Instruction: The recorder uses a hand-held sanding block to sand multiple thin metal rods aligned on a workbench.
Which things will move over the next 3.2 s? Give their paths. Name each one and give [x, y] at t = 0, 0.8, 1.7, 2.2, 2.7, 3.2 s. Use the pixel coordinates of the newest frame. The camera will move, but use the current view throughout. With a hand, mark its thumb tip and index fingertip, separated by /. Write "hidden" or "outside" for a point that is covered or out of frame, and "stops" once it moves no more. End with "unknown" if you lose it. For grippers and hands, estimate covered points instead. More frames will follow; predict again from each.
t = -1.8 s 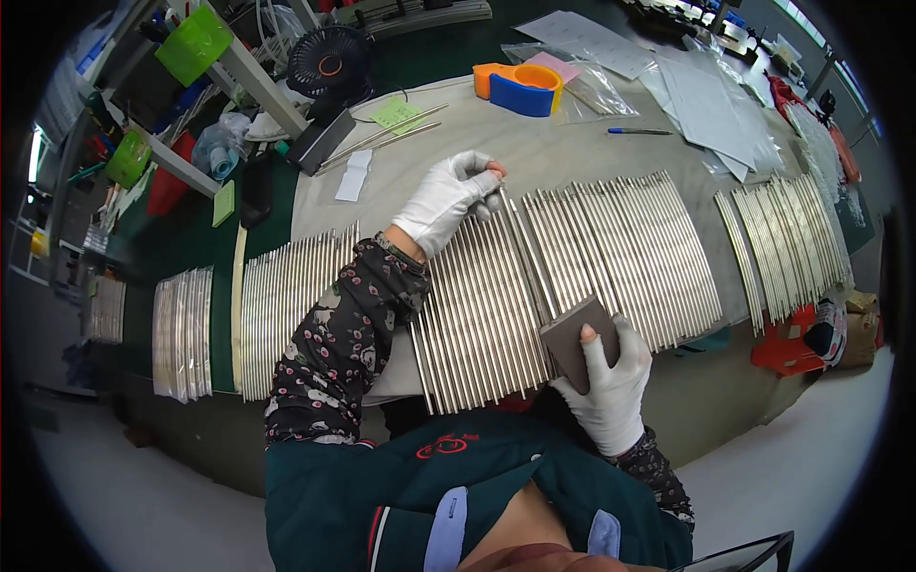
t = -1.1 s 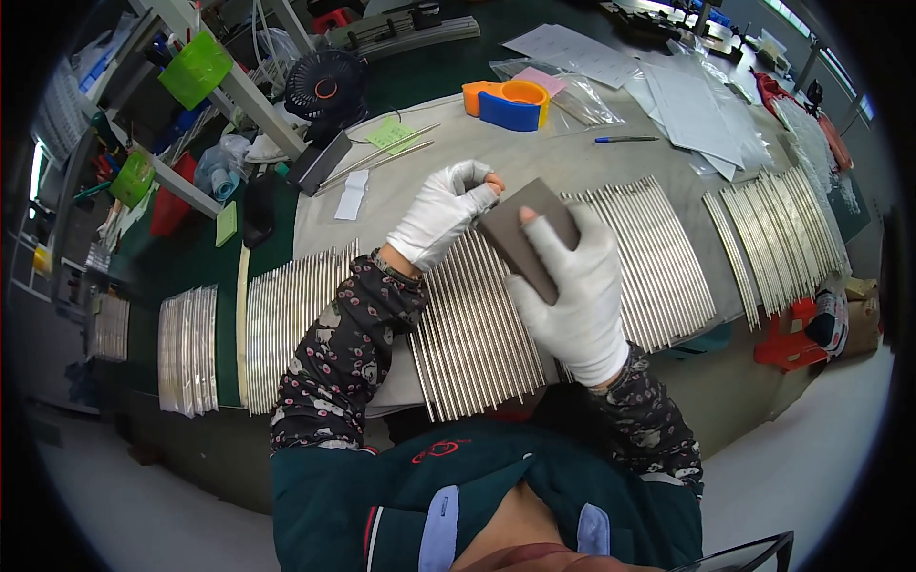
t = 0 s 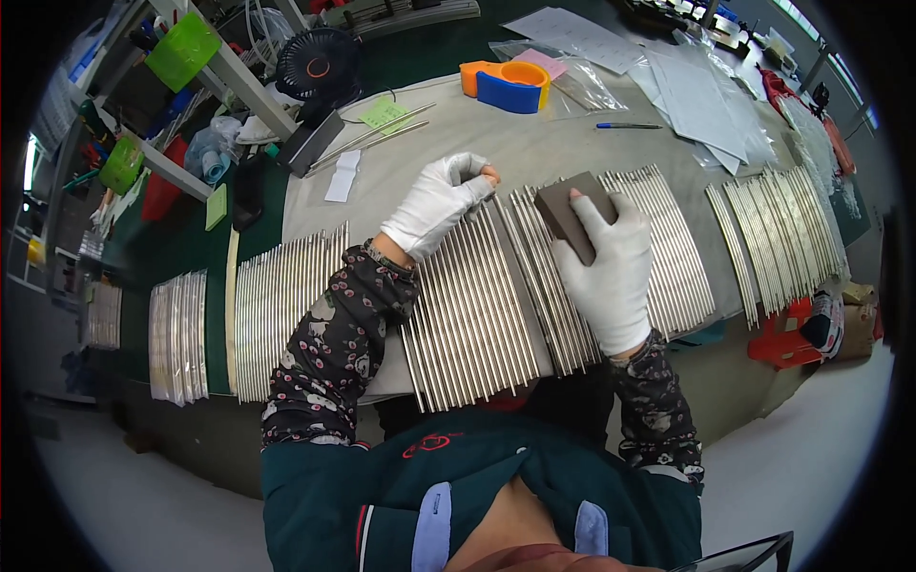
brown sanding block: [575, 213] [664, 295] [631, 298] [616, 299] [452, 231] [449, 225]
row of thin metal rods: [541, 286] [524, 286] [511, 286] [503, 290] stops
left hand: [494, 177]/[494, 178] [532, 376]/[559, 306] [528, 410]/[537, 344] [479, 409]/[490, 335] [483, 405]/[486, 334] [484, 405]/[482, 333]
right hand: [563, 244]/[578, 194] [656, 327]/[676, 274] [626, 337]/[639, 277] [615, 336]/[626, 275] [448, 260]/[453, 211] [449, 256]/[450, 207]

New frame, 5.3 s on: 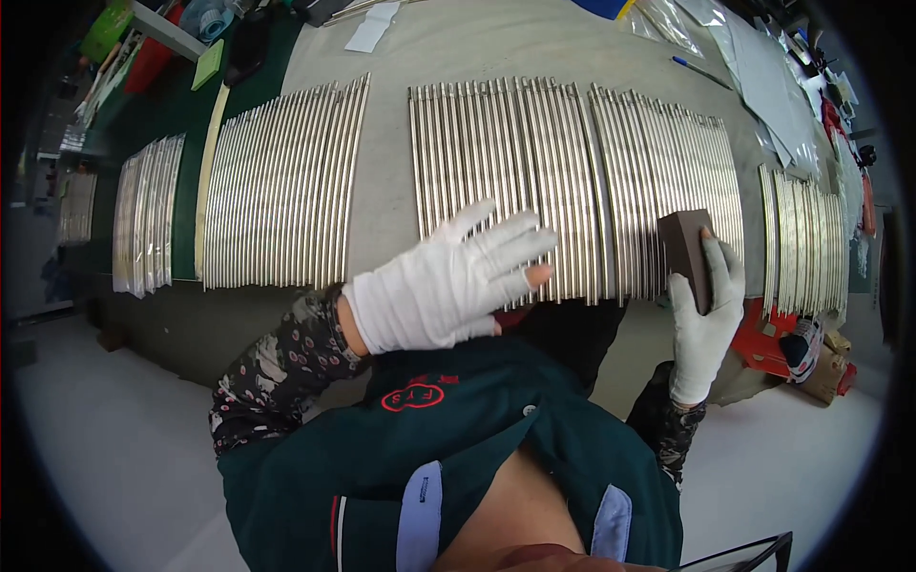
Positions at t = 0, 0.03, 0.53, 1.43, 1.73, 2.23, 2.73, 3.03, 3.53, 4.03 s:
brown sanding block: [687, 255] [689, 255] [706, 279] [714, 287] [724, 305] [749, 325] [749, 351] [748, 339] [760, 289] [764, 236]
row of thin metal rods: [570, 193] [568, 194] [572, 195] [582, 202] [587, 207] [625, 213] [620, 216] [641, 210] [600, 188] [576, 178]
left hand: [486, 323]/[544, 267] [488, 308]/[551, 247] [555, 184]/[590, 138] [615, 203]/[660, 164] [589, 215]/[628, 173] [658, 201]/[690, 152] [652, 233]/[690, 205] [685, 247]/[734, 214] [617, 315]/[667, 262] [575, 356]/[625, 320]
right hand: [673, 282]/[704, 234] [676, 283]/[708, 235] [691, 301]/[723, 262] [696, 308]/[731, 276] [706, 320]/[741, 294] [727, 335]/[765, 315] [727, 361]/[764, 347] [724, 351]/[763, 337] [740, 304]/[773, 282] [659, 270]/[689, 212]

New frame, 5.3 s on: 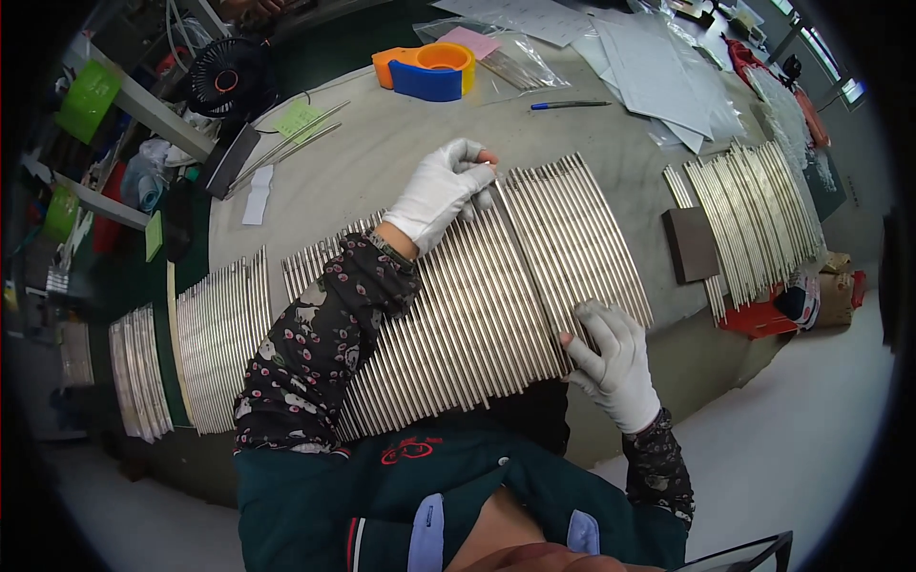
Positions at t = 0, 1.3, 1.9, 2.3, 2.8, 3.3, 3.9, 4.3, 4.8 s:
brown sanding block: [691, 245] [583, 218] [518, 243] [584, 231] [556, 246] [524, 258] [599, 240] [544, 259] [573, 229]
thin metal rod: [535, 266] [545, 281] stops
left hand: [490, 171]/[491, 167] [506, 180]/[506, 181] [506, 180]/[504, 176] [508, 180]/[509, 179] [512, 178]/[509, 177] [510, 180]/[506, 180] stops
right hand: [562, 377]/[566, 337] [571, 256]/[582, 202] [533, 274]/[532, 222] [581, 265]/[588, 219] [556, 284]/[552, 232] [542, 295]/[535, 248] [586, 276]/[590, 227] [545, 303]/[536, 257] [572, 263]/[575, 215]

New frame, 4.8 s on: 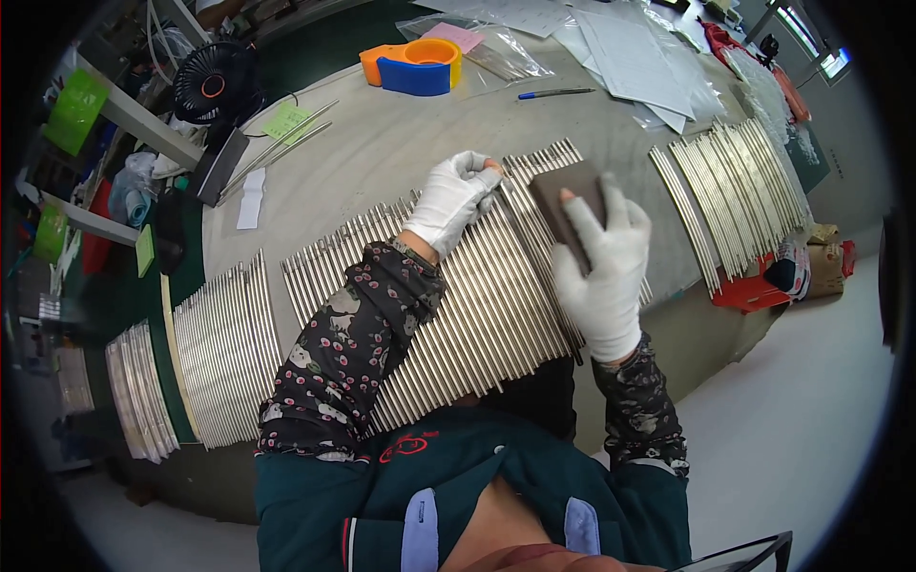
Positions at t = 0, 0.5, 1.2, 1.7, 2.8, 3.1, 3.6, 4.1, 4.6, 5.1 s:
brown sanding block: [568, 209] [551, 210] [626, 219] [675, 279] [683, 226] [683, 227] [683, 230] [666, 181] [605, 173] [657, 197]
row of thin metal rods: [469, 292] [469, 292] [469, 292] [473, 279] [498, 277] stops
left hand: [502, 171]/[500, 172] [498, 166]/[495, 166] [507, 154]/[500, 159] [537, 378]/[566, 313] [573, 356]/[597, 293] [605, 320]/[626, 259] [619, 307]/[634, 245] [622, 297]/[634, 238] [617, 307]/[616, 253] [621, 296]/[634, 237]
right hand: [568, 244]/[568, 196] [557, 250]/[550, 208] [629, 251]/[633, 206] [672, 314]/[684, 266] [698, 245]/[691, 213] [710, 250]/[693, 214] [711, 255]/[692, 221] [672, 211]/[679, 175] [610, 206]/[603, 168] [655, 224]/[664, 189]

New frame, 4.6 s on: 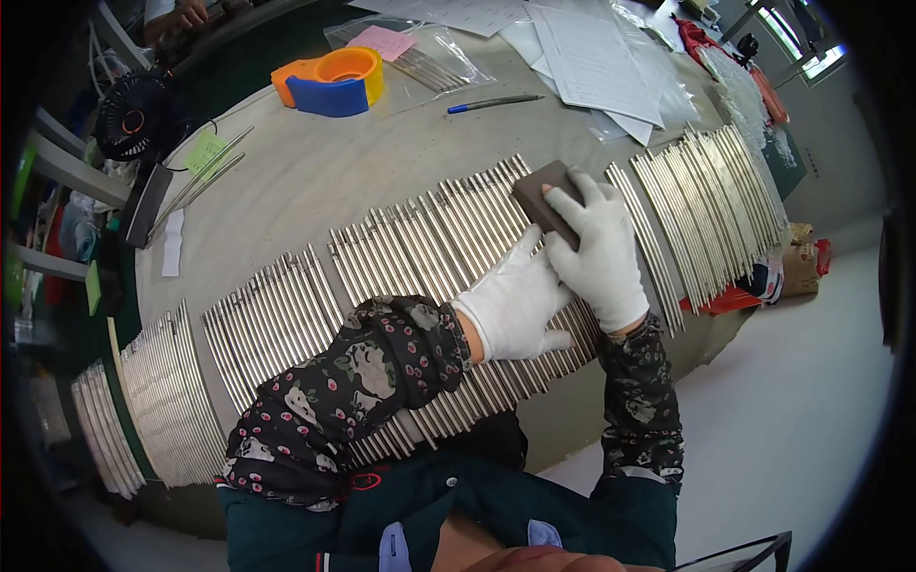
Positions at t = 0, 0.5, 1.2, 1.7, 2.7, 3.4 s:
brown sanding block: [548, 202] [612, 224] [626, 229] stops
row of thin metal rods: [426, 315] [424, 311] [403, 318] stops
left hand: [563, 345]/[565, 282] [567, 333]/[584, 266] [563, 325]/[579, 258] [566, 329]/[582, 262] [576, 328]/[588, 262] [575, 326]/[589, 262]
right hand: [556, 235]/[549, 191] [610, 251]/[622, 211] [591, 297]/[594, 287] [597, 293]/[597, 294] [601, 290]/[603, 292] [602, 290]/[604, 291]

